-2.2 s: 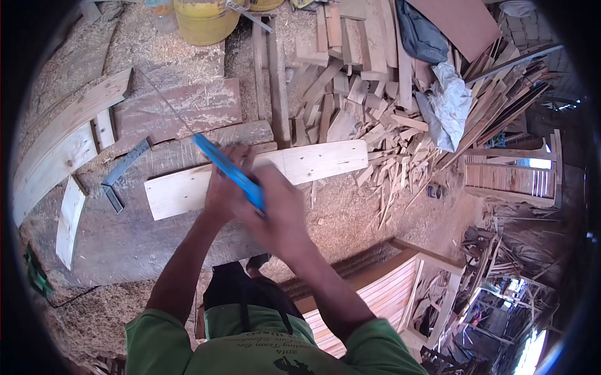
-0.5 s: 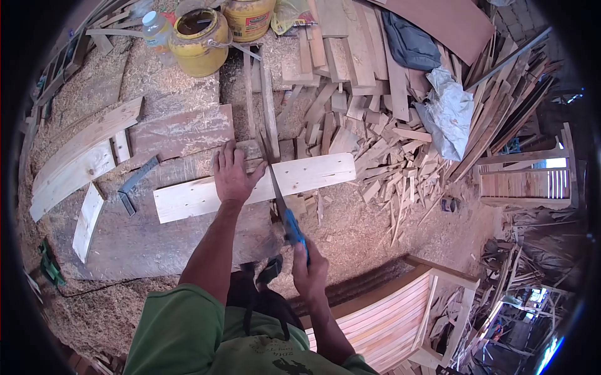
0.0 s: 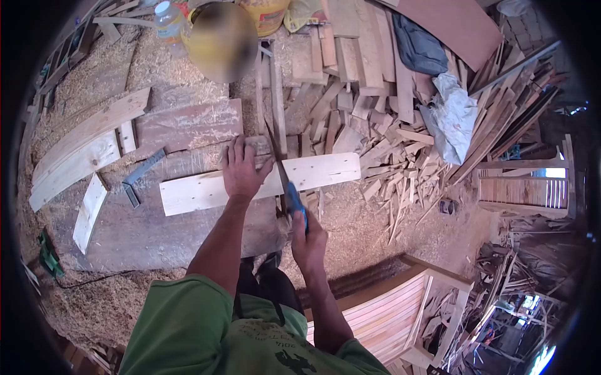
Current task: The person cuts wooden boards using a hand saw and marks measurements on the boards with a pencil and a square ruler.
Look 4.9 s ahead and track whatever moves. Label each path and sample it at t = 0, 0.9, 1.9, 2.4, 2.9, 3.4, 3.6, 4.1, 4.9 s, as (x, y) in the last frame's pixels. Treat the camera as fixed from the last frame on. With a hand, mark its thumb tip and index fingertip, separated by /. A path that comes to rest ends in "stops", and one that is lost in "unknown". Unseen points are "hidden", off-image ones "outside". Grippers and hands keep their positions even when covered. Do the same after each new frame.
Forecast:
hand saw with blue handle: (285, 180) (277, 152) (280, 160) (278, 159) (279, 158) (279, 156) (285, 186) (287, 190) (279, 161)
left hand: (270, 164)/(252, 152) (261, 153)/(251, 152) stops
right hand: (299, 214)/(297, 211) (286, 170)/(287, 174) (288, 185)/(290, 185) (287, 193)/(291, 190) (284, 183)/(288, 184) (282, 181)/(286, 183) (298, 224)/(301, 222) (299, 230)/(303, 226) (283, 188)/(288, 187)

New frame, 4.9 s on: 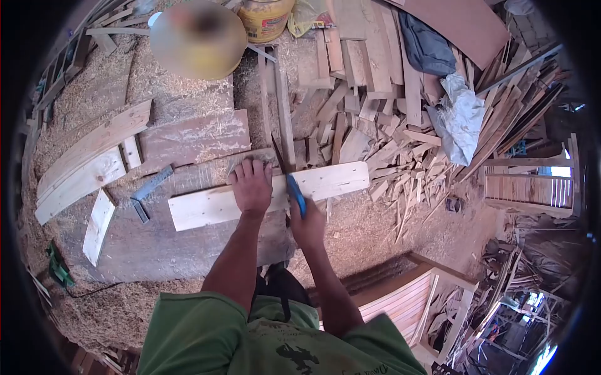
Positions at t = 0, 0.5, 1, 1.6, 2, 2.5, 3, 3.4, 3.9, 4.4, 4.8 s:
hand saw with blue handle: (288, 175) (289, 177) (288, 176) (287, 177) (290, 185) (289, 184) (289, 187) (307, 240) (313, 252) (314, 251) (306, 234)
right hand: (293, 203)/(298, 201) (294, 205)/(298, 204) (293, 204)/(297, 204) (293, 202)/(295, 203) (296, 214)/(300, 212) (295, 214)/(300, 210) (296, 218)/(299, 212) (316, 277)/(320, 269) (326, 285)/(327, 279) (322, 285)/(325, 276) (314, 268)/(319, 256)

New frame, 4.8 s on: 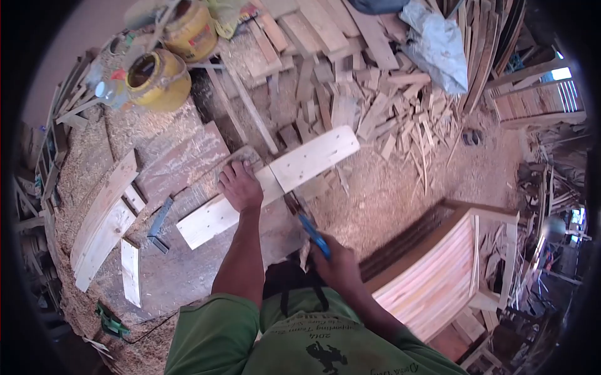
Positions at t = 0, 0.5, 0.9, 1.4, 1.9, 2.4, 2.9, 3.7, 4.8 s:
hand saw with blue handle: (301, 216) (300, 217) (285, 192) (282, 191) (155, 190) (162, 188) stops
pale wooden board with nail holes: (229, 208) (230, 210) (228, 209) (229, 211) (235, 206) (238, 197) (236, 193) (231, 201) (123, 236)
short pale wooden offcut: hidden hidden (307, 154) (307, 154) (307, 154) (307, 154) (285, 171) (282, 153) hidden
left hand: (247, 163)/(240, 167) (245, 164)/(238, 167) (245, 163)/(238, 166) (246, 163)/(239, 166) (247, 168)/(241, 167) (252, 163)/(247, 160) (251, 164)/(247, 159) (252, 165)/(247, 160) (133, 242)/(113, 217)
right hand: (316, 247)/(318, 233) (313, 245)/(315, 232) (297, 214)/(300, 205) (296, 212)/(299, 200) (193, 206)/(190, 193) (299, 166)/(303, 170) (300, 183)/(300, 178) (283, 158)/(279, 158) (303, 275)/(307, 270)

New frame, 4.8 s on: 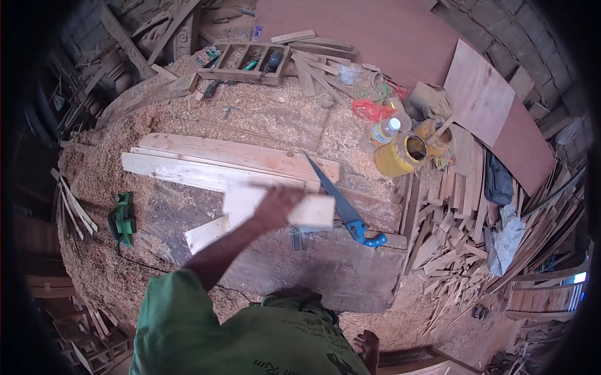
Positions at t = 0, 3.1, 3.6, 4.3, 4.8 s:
pale wooden board with nail holes: (279, 206) (236, 128) stops
long pale wooden board with knots: (202, 176) (202, 176) (216, 186) (255, 229) (279, 276)

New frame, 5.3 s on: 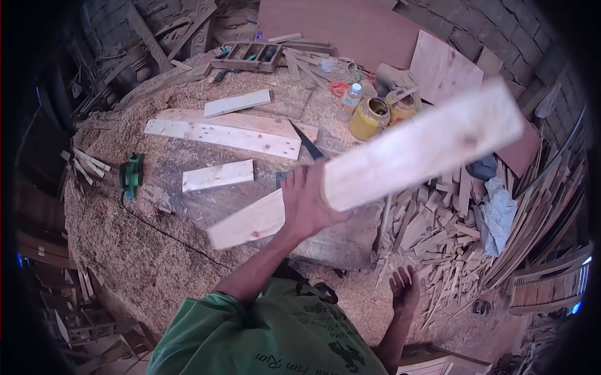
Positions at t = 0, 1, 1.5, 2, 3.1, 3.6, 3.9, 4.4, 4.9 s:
long pale wooden board with knots: (343, 183) (313, 236) (307, 237) stops
short pale wooden board: (218, 175) (218, 175) (218, 175) (219, 175) (241, 220) stops
yellow pencil: hidden hidden outside (332, 301) (276, 236) (279, 236) (280, 237) (279, 240) (278, 242)
left hand: (347, 205)/(325, 163) (305, 260)/(302, 235) (277, 245)/(272, 242) (223, 188)/(214, 168) (208, 205)/(205, 201) (207, 205)/(208, 202) (208, 207)/(207, 202) (209, 209)/(206, 208) (210, 209)/(206, 208)
right hand: (416, 273)/(408, 267) (481, 327)/(489, 303) outside (327, 293)/(328, 297) (278, 230)/(281, 229) (273, 236)/(283, 228) stops

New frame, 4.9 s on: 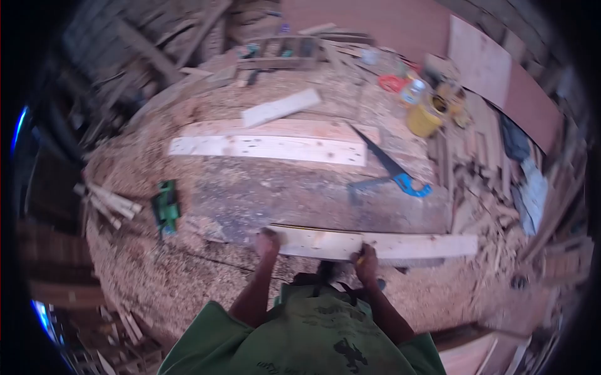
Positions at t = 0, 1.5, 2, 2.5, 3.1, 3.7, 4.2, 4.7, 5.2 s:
short pale wooden board: (316, 243) (314, 244) (313, 243) (318, 244) (281, 194) stops
metal square ruler: (364, 185) (364, 185) (364, 185) (364, 185) (365, 184) (353, 246) stops
yellow pencil: (362, 258) (376, 262) (364, 249) (386, 280) (405, 305) (407, 292) (380, 266) (378, 264) (376, 256)
left hand: (276, 233)/(269, 232) (277, 221)/(262, 232) (278, 221)/(260, 231) (331, 256)/(335, 225) (358, 195)/(344, 190) (345, 233)/(351, 222) (350, 232)/(354, 221) stops
right hand: (353, 254)/(360, 244) (375, 267)/(380, 257) (365, 259)/(366, 254) (386, 292)/(388, 281) (400, 315)/(401, 308) (405, 304)/(408, 290) (383, 280)/(384, 267) (381, 277)/(382, 264) (378, 272)/(381, 260)

